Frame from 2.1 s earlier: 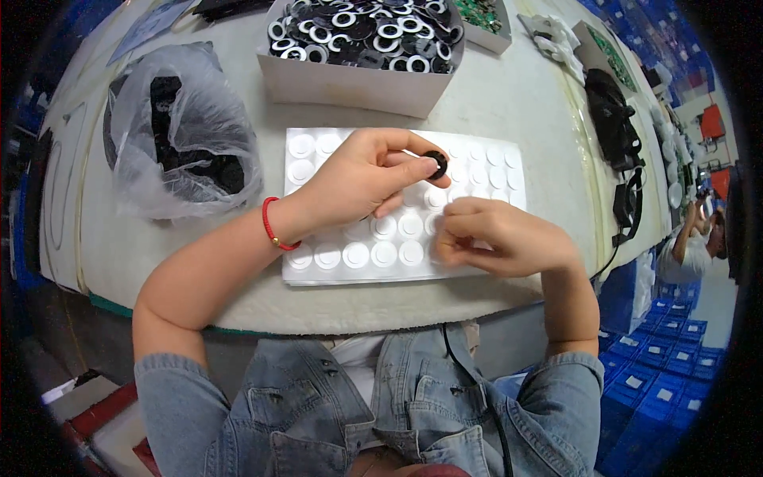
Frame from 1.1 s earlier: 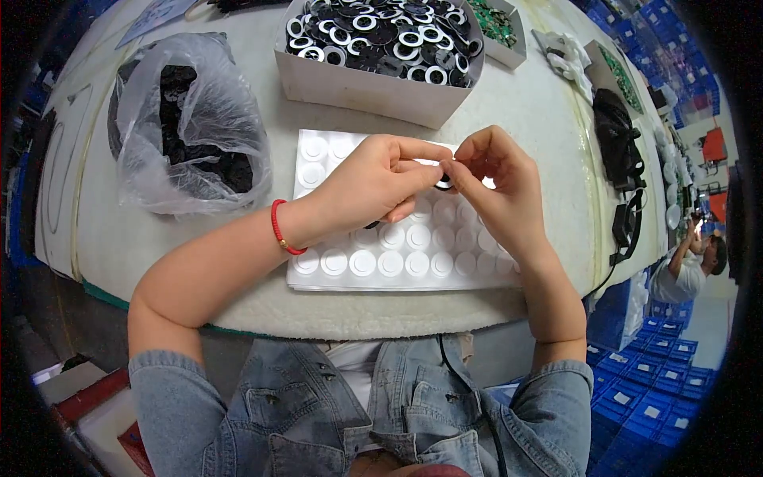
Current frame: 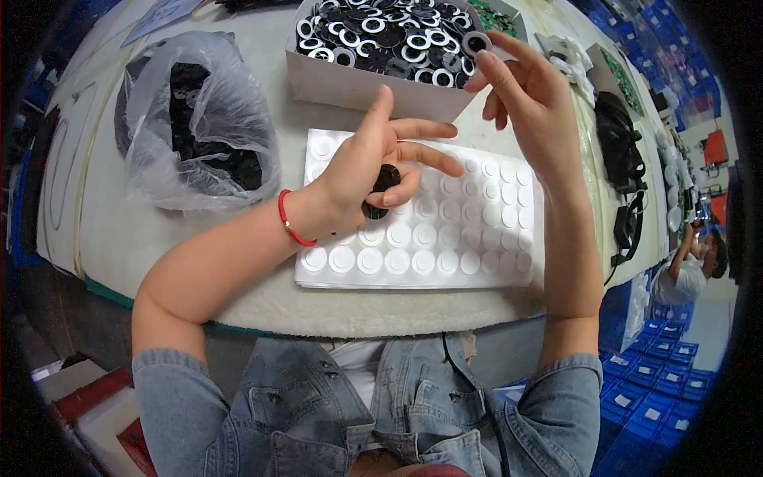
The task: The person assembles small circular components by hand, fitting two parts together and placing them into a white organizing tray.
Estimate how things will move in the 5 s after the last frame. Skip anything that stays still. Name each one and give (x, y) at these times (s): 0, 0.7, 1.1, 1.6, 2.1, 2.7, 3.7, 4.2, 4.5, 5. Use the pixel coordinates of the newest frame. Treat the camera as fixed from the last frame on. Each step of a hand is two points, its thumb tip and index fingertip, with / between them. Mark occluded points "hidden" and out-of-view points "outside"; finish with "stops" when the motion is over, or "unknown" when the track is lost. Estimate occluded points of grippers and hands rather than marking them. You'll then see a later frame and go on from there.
black plastic disc: (374, 207) (402, 197) (461, 190) (460, 204) (459, 202) (459, 204) (462, 52) hidden hidden hidden
white adhesive ring: hidden hidden hidden hidden hidden (459, 204) (462, 52) hidden hidden hidden
black plastic disc: (386, 178) (381, 178) hidden hidden hidden hidden (393, 205) (408, 187) (442, 182) (453, 199)
left hand: (389, 86)/(450, 140) (389, 105)/(419, 123) (459, 196)/(469, 192) (457, 201)/(464, 206) (455, 200)/(465, 205) (450, 208)/(464, 206) (417, 111)/(459, 158) (413, 117)/(459, 159) (450, 181)/(469, 175) (454, 199)/(462, 207)
right hand: (484, 56)/(478, 49) (409, 202)/(419, 214) (465, 205)/(480, 217) (473, 262)/(468, 255) (507, 257)/(510, 251) (471, 195)/(477, 197) (476, 79)/(476, 61) (421, 187)/(424, 182) (468, 184)/(468, 184) (492, 237)/(492, 229)

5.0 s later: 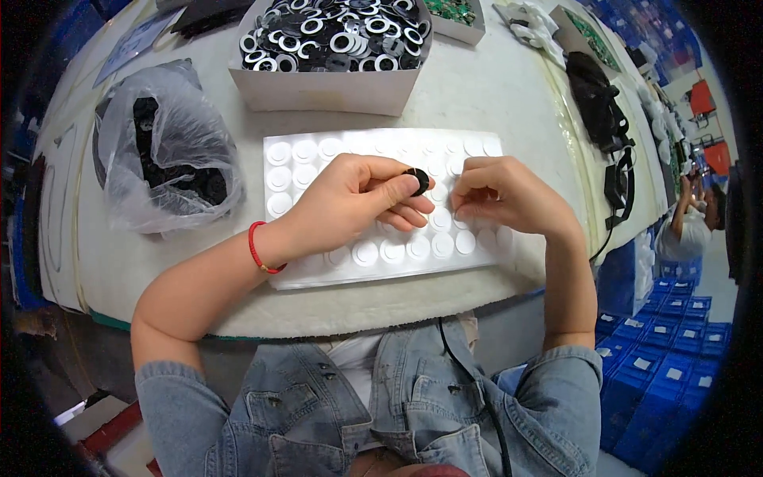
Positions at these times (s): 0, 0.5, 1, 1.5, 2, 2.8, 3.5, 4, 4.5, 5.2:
handful of black plastic discs: hidden hidden hidden hidden hidden hidden hidden (208, 193) (414, 172) (400, 165)
left hand: (414, 181)/(428, 188) (406, 164)/(428, 169) (407, 172)/(432, 164) (405, 185)/(426, 161) (411, 189)/(421, 167) (172, 140)/(171, 141) (158, 109)/(156, 103) (200, 135)/(248, 124) (431, 117)/(448, 155) (413, 111)/(433, 161)
right hand: (467, 214)/(466, 206) (487, 192)/(490, 189) (421, 158)/(430, 156) (426, 164)/(432, 158) (414, 186)/(421, 169) (496, 64)/(487, 65) (505, 75)/(497, 77) (506, 78)/(495, 82) (449, 171)/(442, 156) (459, 135)/(458, 147)

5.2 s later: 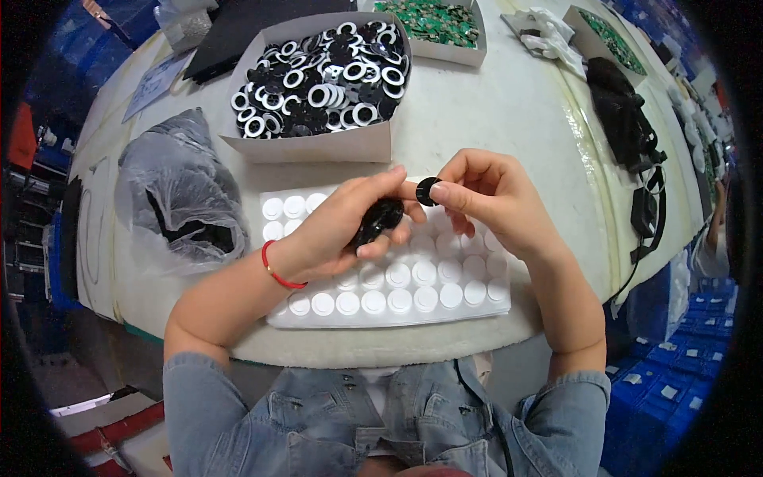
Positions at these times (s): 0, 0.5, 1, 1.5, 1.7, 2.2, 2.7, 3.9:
black plastic disc: (429, 191) (417, 197) (426, 210) (434, 211) (436, 207) (437, 208) (434, 209) (426, 205)
left hand: (392, 163)/(416, 214) (410, 187)/(412, 199) (422, 202)/(423, 217) (429, 223)/(437, 219) (422, 224)/(439, 220) (425, 211)/(442, 209) (423, 214)/(431, 209) (416, 218)/(419, 217)
right hand: (436, 188)/(440, 198) (461, 236)/(454, 224) (467, 256)/(473, 246) (445, 203)/(453, 199) (447, 202)/(454, 195) (448, 198)/(453, 192) (445, 202)/(452, 189) (436, 216)/(436, 183)

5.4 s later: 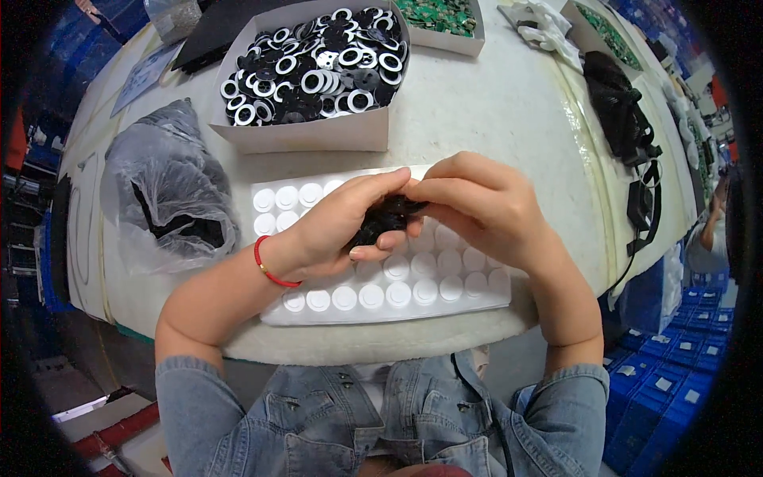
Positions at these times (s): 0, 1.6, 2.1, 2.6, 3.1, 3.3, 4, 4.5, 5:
handful of black plastic discs: (386, 219) (388, 227) (386, 202) (384, 197) (381, 211) (377, 224) (384, 229) stops
black plastic disc: hidden hidden hidden hidden hidden (395, 193) (422, 192) (422, 195) (424, 201)
left hand: (397, 157)/(421, 206) (418, 182)/(432, 205) (423, 203)/(431, 211) (420, 201)/(424, 202) (373, 138)/(432, 204) (358, 131)/(402, 225) (421, 185)/(441, 187) (419, 193)/(438, 196) (403, 156)/(438, 201)
right hand: (430, 212)/(417, 190) (450, 184)/(462, 183) (446, 187)/(461, 183) (426, 199)/(433, 187) (380, 117)/(387, 111) (398, 205)/(405, 185) (479, 200)/(473, 189) (479, 210)/(482, 202) (434, 192)/(447, 190)

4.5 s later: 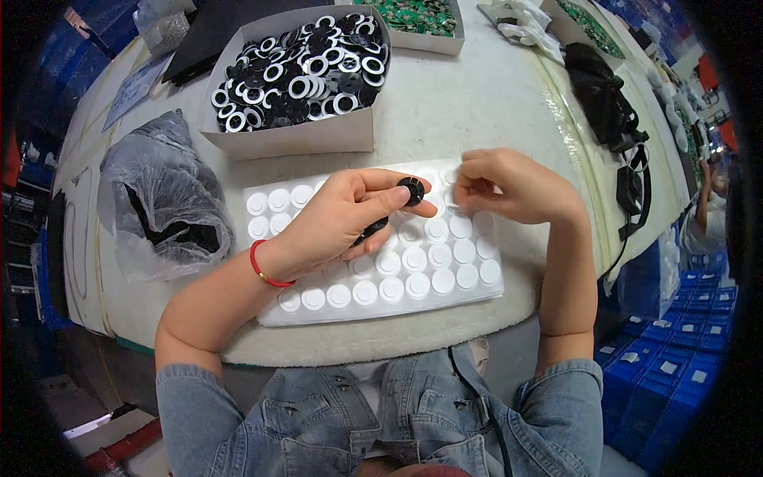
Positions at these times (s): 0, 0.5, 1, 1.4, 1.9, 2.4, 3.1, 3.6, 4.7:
handful of black plastic discs: (373, 227) (376, 223) (385, 228) (379, 229) (370, 214) (358, 196) (375, 223) (376, 221) (371, 202)
black plastic disc: (410, 191) (413, 196) (414, 195) (408, 189) (368, 72) hidden hidden hidden hidden
white adhesive ring: hidden (415, 197) (414, 195) (408, 189) (368, 72) hidden hidden hidden hidden
black plastic disc: hidden hidden hidden (398, 224) (398, 224) (396, 231) (407, 181) (413, 183) (416, 187)
left hand: (407, 189)/(426, 191) (389, 153)/(426, 196) (408, 205)/(430, 205) (406, 199)/(422, 195) (398, 169)/(418, 164) (374, 151)/(394, 157) (407, 176)/(428, 182) (405, 176)/(425, 192) (407, 192)/(427, 202)
right hand: (468, 204)/(470, 195) (422, 187)/(434, 185) (422, 181)/(433, 179) (420, 193)/(425, 182) (374, 51)/(384, 71) (410, 235)/(407, 222) (479, 168)/(476, 161) (502, 185)/(512, 177) (426, 169)/(433, 167)

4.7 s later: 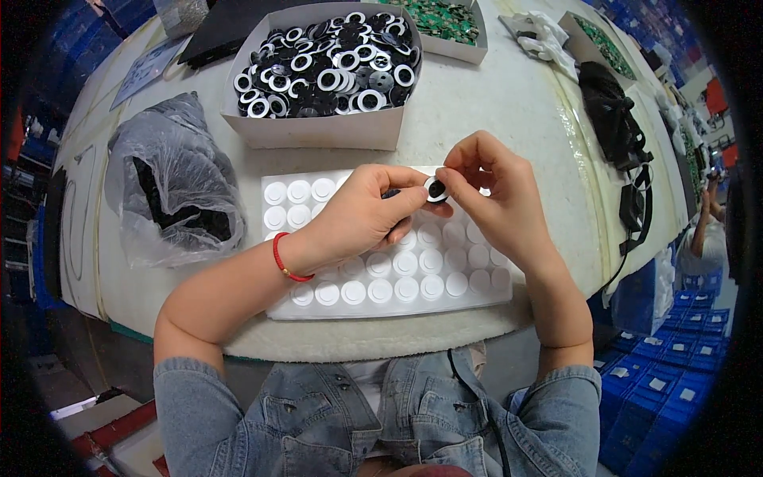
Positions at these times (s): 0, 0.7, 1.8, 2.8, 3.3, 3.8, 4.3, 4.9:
handful of black plastic discs: (391, 200) (391, 206) (381, 225) (385, 231) (371, 251) (371, 247) (375, 222) (382, 228)
black plastic disc: (436, 188) (416, 151) hidden hidden hidden hidden hidden hidden
white adhesive ring: (436, 188) (416, 151) hidden hidden hidden hidden hidden hidden
black plastic disc: hidden hidden (430, 184) (440, 195) (442, 195) (438, 191) hidden hidden
left hand: (428, 193)/(445, 205) (415, 152)/(436, 173) (429, 171)/(439, 198) (425, 169)/(439, 209) (435, 202)/(449, 205) (435, 206)/(442, 207) (375, 125)/(439, 179) (397, 136)/(441, 201)
right hand: (448, 172)/(454, 171) (419, 134)/(427, 143) (503, 203)/(501, 194) (451, 184)/(458, 182) (456, 183)/(461, 180) (446, 205)/(450, 193) (405, 203)/(407, 189) (428, 202)/(437, 198)

